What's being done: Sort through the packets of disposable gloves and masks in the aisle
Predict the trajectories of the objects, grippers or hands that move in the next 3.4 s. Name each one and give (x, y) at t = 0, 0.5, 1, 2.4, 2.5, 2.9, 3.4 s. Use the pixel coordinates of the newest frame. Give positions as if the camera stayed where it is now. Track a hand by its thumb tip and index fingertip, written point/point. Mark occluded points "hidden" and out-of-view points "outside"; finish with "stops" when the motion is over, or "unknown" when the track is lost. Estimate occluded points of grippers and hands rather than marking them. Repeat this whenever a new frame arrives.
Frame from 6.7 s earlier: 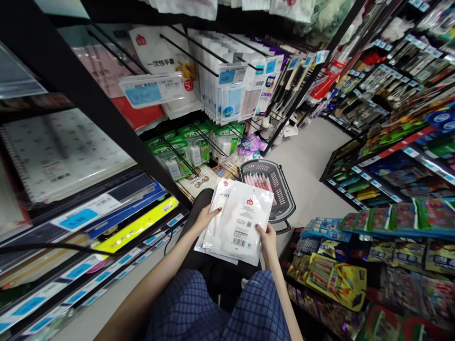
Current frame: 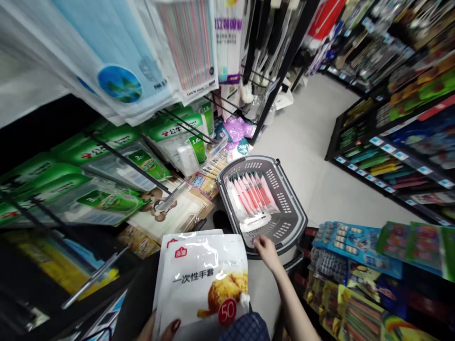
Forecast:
white disposable glove packet: hidden (208, 325) (207, 334) outside (201, 339) (217, 321) (241, 312)
right hand: (253, 239)/(253, 247) (239, 318)/(249, 299) (238, 333)/(248, 319) outside outside (216, 329)/(250, 282) (260, 324)/(258, 301)

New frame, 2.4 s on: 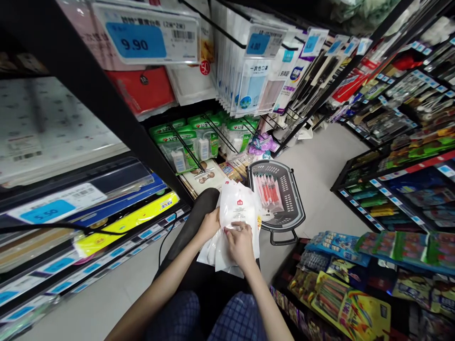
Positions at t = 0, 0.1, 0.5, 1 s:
stack of white disposable glove packets: (217, 239) (217, 239) (220, 235) (226, 233)
white disposable glove packet: (237, 223) (238, 224) (244, 225) (257, 228)
right hand: (227, 233)/(223, 231) (237, 235)/(231, 228) (241, 232)/(263, 220) (268, 231)/(267, 228)

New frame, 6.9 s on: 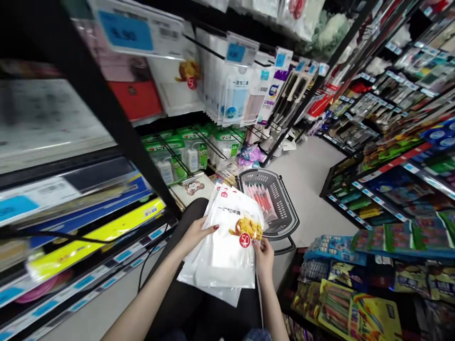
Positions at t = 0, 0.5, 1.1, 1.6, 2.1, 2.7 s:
stack of white disposable glove packets: (215, 248) (213, 253) (223, 246) (208, 248) (205, 248) (204, 245)
white disposable glove packet: (231, 241) (230, 244) (271, 238) (235, 242) stops
left hand: (219, 226)/(219, 217) (217, 229)/(219, 220) (220, 231)/(220, 222) (219, 230)/(219, 221) (218, 231)/(219, 221) (216, 239)/(219, 219)
right hand: (254, 240)/(255, 239) (250, 247)/(254, 252) (248, 259)/(247, 259) (239, 249)/(252, 233) (252, 261)/(261, 259) (252, 262)/(258, 256)

